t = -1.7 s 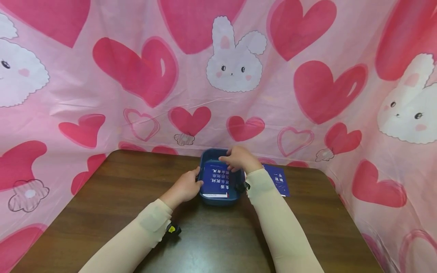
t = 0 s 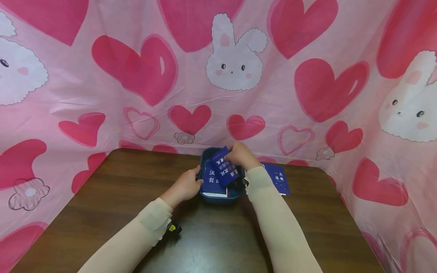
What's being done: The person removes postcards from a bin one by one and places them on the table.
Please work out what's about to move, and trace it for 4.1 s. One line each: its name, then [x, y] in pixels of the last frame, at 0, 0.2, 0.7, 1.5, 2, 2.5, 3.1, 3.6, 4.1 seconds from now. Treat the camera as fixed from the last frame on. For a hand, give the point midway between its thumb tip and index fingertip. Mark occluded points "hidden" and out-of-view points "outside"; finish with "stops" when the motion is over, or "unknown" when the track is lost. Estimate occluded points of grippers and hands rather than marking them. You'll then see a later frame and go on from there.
blue postcard with four rows of text: [224, 167] [230, 161] [260, 157] [279, 175] [277, 177] stops
right hand: [226, 156] [232, 151] [264, 149] [285, 171] [287, 177] [285, 171] [256, 159] [227, 162] [220, 169]

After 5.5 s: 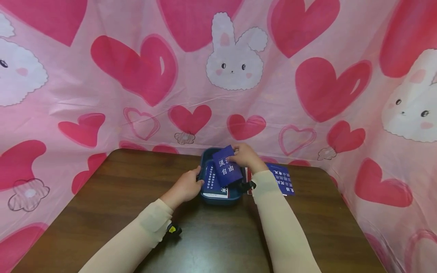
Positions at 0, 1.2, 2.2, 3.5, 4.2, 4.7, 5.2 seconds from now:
blue postcard with four large characters: [227, 166] [286, 168] [279, 178] stops
right hand: [228, 157] [290, 160] [290, 177] [277, 149] [228, 158] [221, 164] [218, 170]

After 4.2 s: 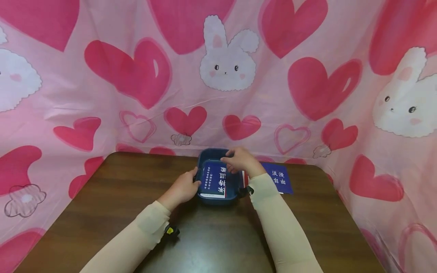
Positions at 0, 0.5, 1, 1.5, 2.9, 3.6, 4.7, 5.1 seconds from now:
blue postcard with large heading and small text: [214, 179] [213, 178] [213, 178] [215, 174] [262, 155] [283, 167] [272, 173] [268, 174]
right hand: [224, 158] [218, 165] [214, 170] [217, 165] [269, 146] [291, 161] [288, 174] [274, 158]

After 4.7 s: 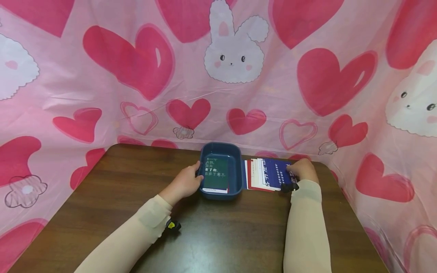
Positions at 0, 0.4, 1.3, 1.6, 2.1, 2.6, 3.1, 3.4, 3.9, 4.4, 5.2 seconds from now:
dark green postcard: [216, 173] [216, 173] [216, 173] [214, 175] [214, 175] [225, 170] [249, 156] [276, 156] [292, 166] [290, 170] [286, 173]
right hand: [293, 171] [279, 155] [220, 158] [219, 163] [218, 164] [225, 155] [252, 144] [280, 145] [299, 159] [298, 163] [294, 171]

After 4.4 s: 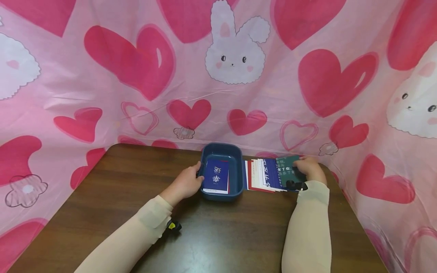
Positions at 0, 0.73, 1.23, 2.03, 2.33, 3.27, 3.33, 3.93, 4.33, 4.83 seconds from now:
blue postcard with two large characters: [216, 174] [216, 174] [216, 174] [216, 174] [216, 174] [216, 175] [216, 175] [218, 173] [220, 170] [230, 160]
right hand: [299, 164] [294, 172] [293, 170] [244, 148] [229, 150] [217, 166] [216, 167] [221, 164] [224, 156] [233, 147]

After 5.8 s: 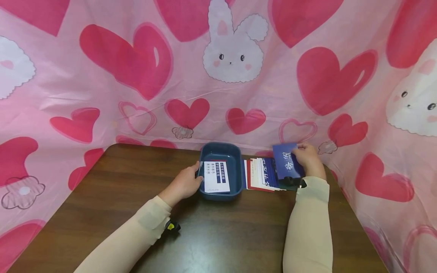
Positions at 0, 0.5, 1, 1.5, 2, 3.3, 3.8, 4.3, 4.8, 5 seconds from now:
blue postcard with two large characters: [288, 161] [291, 169] [288, 173] stops
white postcard with blue stripes: [217, 176] [217, 176] [217, 176] [217, 176] [217, 176] [217, 176] [215, 178] [218, 173] [229, 165] [235, 161]
right hand: [296, 149] [298, 162] [296, 166] [296, 168] [277, 151] [218, 162] [214, 169] [220, 161] [228, 151] [234, 150]

